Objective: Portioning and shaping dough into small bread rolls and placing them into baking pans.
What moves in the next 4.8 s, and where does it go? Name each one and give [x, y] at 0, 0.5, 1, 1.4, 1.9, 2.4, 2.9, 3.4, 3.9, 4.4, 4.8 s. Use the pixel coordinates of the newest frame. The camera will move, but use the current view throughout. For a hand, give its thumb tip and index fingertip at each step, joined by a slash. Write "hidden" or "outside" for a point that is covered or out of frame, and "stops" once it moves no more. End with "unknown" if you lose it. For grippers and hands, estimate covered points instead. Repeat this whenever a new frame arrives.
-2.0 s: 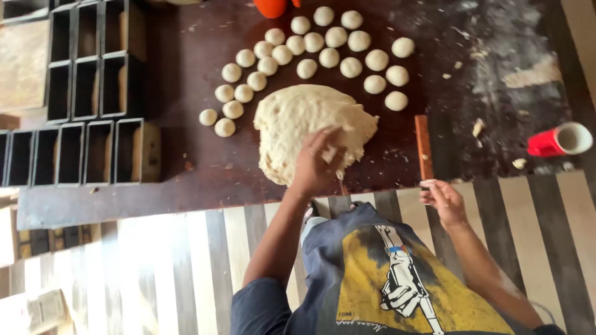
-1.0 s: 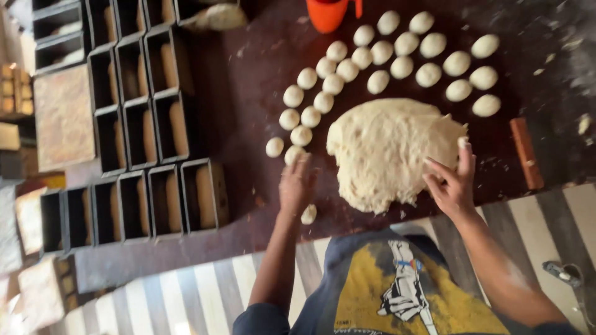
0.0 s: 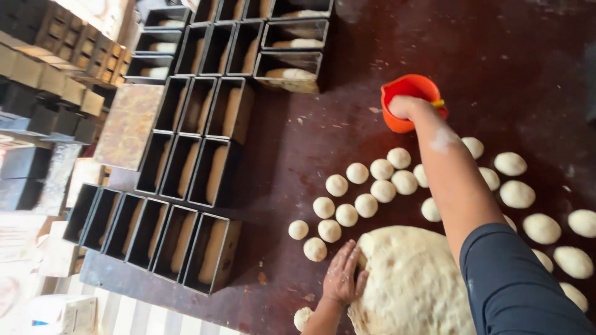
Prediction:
small dough ball: [303, 319] [303, 319] [303, 319] [303, 319] [303, 319] [303, 319] [303, 319] [303, 319] [321, 303] [304, 310] [319, 309]
left hand: [366, 271]/[357, 247] [363, 259]/[364, 245] [390, 261]/[387, 240] [465, 315]/[473, 279] outside/[462, 296] outside/[423, 314] [411, 283]/[406, 260] [415, 325]/[415, 291] [330, 309]/[320, 288] [317, 311]/[315, 303] [327, 311]/[325, 301]
right hand: [392, 104]/[394, 108] [428, 176]/[422, 174] [398, 325]/[423, 302] outside outside/[499, 326] outside/[470, 313] [484, 313]/[490, 302] [434, 310]/[469, 289] [438, 308]/[464, 288] outside outside

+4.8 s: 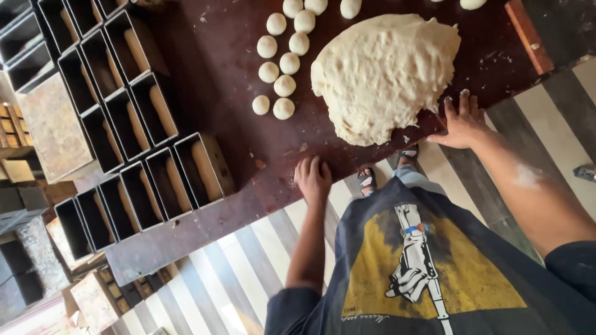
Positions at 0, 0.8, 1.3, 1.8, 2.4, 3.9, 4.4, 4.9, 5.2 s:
small dough ball: [313, 173] [316, 153] [306, 163] [335, 163] [322, 172] [375, 115] [313, 139] [320, 160] [318, 155]
left hand: [317, 164]/[310, 158] [325, 143]/[322, 139] [317, 152]/[310, 142] [349, 157]/[345, 148] [342, 158]/[341, 153] [391, 117]/[394, 114] [329, 135]/[324, 133] [332, 157]/[329, 152] [331, 148]/[325, 144]
right hand: [428, 138]/[447, 95] [427, 147]/[446, 97] [426, 141]/[444, 91] [426, 145]/[437, 99] [431, 134]/[432, 105] [397, 105]/[404, 111] [366, 135]/[365, 142] [394, 146]/[396, 121] [401, 134]/[401, 118]

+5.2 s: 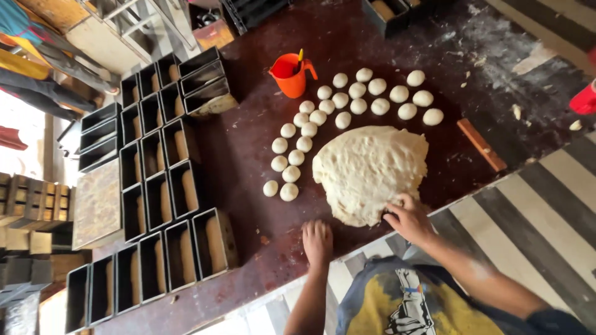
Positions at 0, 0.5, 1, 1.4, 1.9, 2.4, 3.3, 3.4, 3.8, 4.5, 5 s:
small dough ball: [318, 236] [332, 235] [331, 175] [352, 129] [366, 19] [380, 74] stops
small dough ball: hidden hidden hidden hidden hidden hidden hidden hidden [413, 236] [388, 210] [291, 261]
left hand: [328, 225]/[322, 220] [347, 234]/[332, 216] [358, 159]/[344, 151] [400, 100]/[378, 87] outside [422, 79]/[400, 61] [412, 170]/[406, 161] [415, 170]/[410, 162] [414, 176]/[413, 173] [396, 214]/[381, 188] [304, 255]/[299, 246]
right hand: [386, 216]/[386, 203] [439, 192]/[437, 184] [489, 162]/[488, 152] [490, 171]/[488, 154] [486, 174]/[482, 158] [489, 174]/[488, 157] [388, 193]/[385, 189] [390, 200]/[388, 201] [414, 244]/[418, 237] [416, 207]/[391, 205] [391, 221]/[398, 211]

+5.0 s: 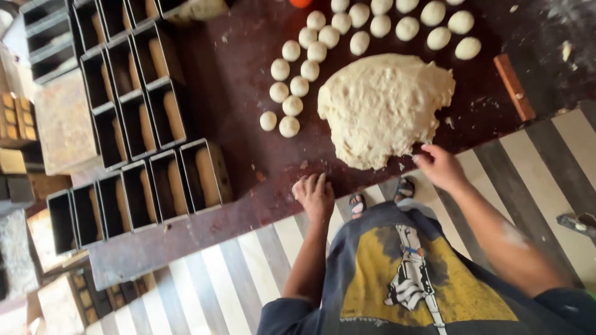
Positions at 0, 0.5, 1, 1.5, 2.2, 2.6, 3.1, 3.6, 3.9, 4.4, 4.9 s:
small dough ball: [305, 188] [303, 167] [290, 167] [313, 184] [297, 175] [305, 176] [330, 170] [302, 161] [323, 161] [328, 156] [341, 149]
left hand: [319, 183]/[315, 174] [311, 158]/[312, 157] [307, 165]/[308, 166] [323, 170]/[322, 165] [308, 166]/[305, 162] [316, 166]/[314, 162] [338, 163]/[335, 156] [320, 158]/[319, 157] [339, 162]/[338, 152] [336, 159]/[329, 147] [341, 149]/[346, 139]
right hand: [414, 156]/[421, 145] [410, 160]/[420, 145] [412, 159]/[422, 141] [410, 166]/[419, 145] [412, 167]/[419, 149] [413, 167]/[420, 148] [415, 166]/[421, 149] [426, 158]/[431, 145] [447, 165]/[446, 157] [424, 157]/[421, 150] [343, 140]/[352, 141]

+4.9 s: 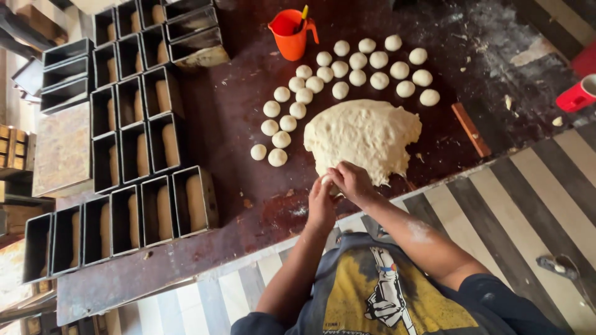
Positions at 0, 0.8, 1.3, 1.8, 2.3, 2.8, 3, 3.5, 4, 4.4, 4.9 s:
small dough ball: [328, 181] [270, 229] [307, 216] [301, 218] [306, 172] [331, 85] [325, 101] stops
small dough ball: hidden hidden hidden hidden hidden hidden hidden hidden hidden [466, 167] [317, 187]
left hand: [328, 181]/[332, 173] [279, 214]/[273, 209] [320, 206]/[315, 200] [316, 212]/[307, 200] [310, 168]/[307, 164] [328, 81]/[314, 64] [331, 125]/[316, 115] [399, 156]/[396, 148] [401, 157]/[402, 158] [404, 162]/[406, 160] [326, 177]/[320, 169]
right hand: [329, 171]/[337, 173] [383, 179]/[387, 169] [386, 192]/[392, 181] [421, 184]/[428, 169] [417, 193]/[422, 180] [425, 194]/[423, 180] [427, 184]/[424, 175] [387, 166]/[385, 165] [385, 191]/[386, 189] [469, 163]/[455, 159] [376, 171]/[359, 176]

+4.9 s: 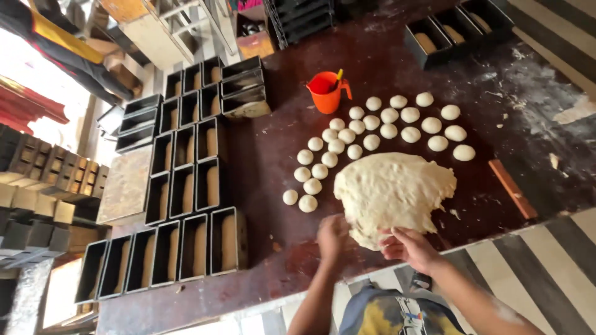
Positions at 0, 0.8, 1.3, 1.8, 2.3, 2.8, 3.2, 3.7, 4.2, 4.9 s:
small dough ball: [335, 233] [305, 264] [298, 251] [285, 253] [306, 258] [312, 248] [311, 242] [319, 222] [346, 218] [281, 267]
left hand: [345, 224]/[340, 215] [313, 256]/[310, 250] [311, 243]/[309, 239] [298, 240]/[297, 243] [313, 248]/[312, 234] [322, 238]/[321, 239] [323, 236]/[317, 228] [319, 218]/[318, 210] [347, 213]/[350, 208] [284, 253]/[276, 247]
right hand: [396, 223]/[379, 226] [413, 243]/[425, 227] [412, 252]/[423, 229] [412, 245]/[422, 222] [412, 245]/[419, 223] [416, 249]/[424, 226] [423, 246]/[424, 238] [359, 226]/[359, 218] [350, 199]/[356, 211] [390, 227]/[396, 215]

